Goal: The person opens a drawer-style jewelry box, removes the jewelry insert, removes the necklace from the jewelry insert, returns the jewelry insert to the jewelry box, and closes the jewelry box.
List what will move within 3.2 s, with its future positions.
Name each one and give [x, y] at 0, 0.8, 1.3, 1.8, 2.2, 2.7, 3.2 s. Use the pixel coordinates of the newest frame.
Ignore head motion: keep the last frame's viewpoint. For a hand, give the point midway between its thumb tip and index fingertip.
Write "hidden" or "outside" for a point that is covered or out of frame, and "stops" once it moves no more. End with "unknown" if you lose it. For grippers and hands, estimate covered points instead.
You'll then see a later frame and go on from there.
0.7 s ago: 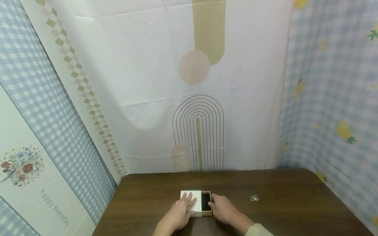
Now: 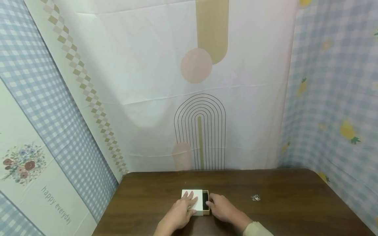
white jewelry box sleeve: [193, 202] [192, 202] [192, 201] [193, 201] [192, 199] [192, 194] [191, 195]
right hand: [208, 203] [204, 204] [204, 203] [205, 203] [204, 201] [207, 201] [221, 208]

